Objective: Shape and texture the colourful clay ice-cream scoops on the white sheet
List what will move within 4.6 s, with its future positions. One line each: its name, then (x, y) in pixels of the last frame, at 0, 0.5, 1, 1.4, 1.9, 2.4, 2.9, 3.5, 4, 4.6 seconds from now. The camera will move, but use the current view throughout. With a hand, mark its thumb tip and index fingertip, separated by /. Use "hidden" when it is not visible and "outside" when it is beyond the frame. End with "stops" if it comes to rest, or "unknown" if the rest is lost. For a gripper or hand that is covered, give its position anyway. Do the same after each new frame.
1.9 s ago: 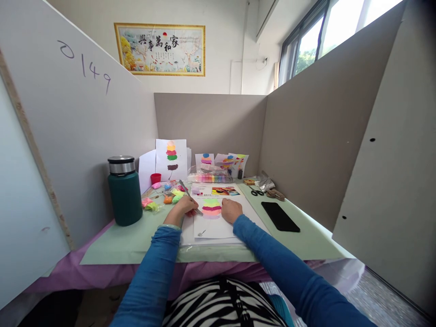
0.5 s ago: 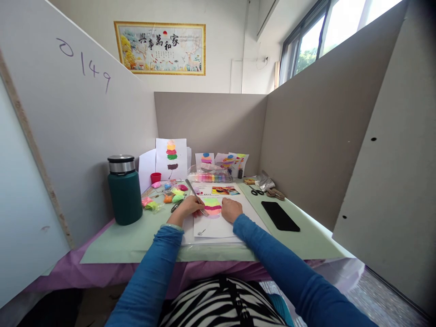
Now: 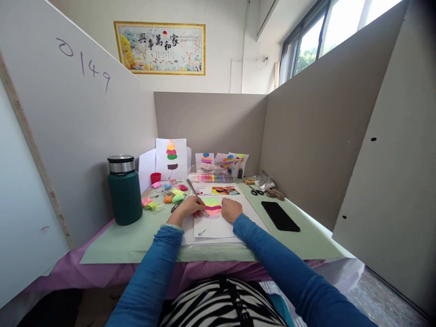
left hand: (205, 209)/(205, 209) (206, 209)/(205, 210) (205, 206)/(204, 207) (206, 210)/(205, 210) (204, 209)/(204, 209) (202, 209)/(202, 208) (199, 209)/(200, 208) (197, 208)/(199, 207) stops

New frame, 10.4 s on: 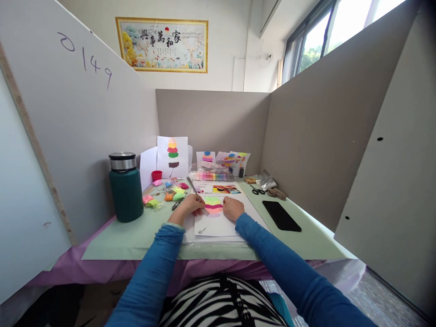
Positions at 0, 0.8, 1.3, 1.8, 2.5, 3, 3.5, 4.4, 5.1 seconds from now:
left hand: (205, 207)/(204, 207) (200, 204)/(201, 203) (196, 204)/(198, 202) (194, 204)/(197, 202) (196, 205)/(199, 204) stops

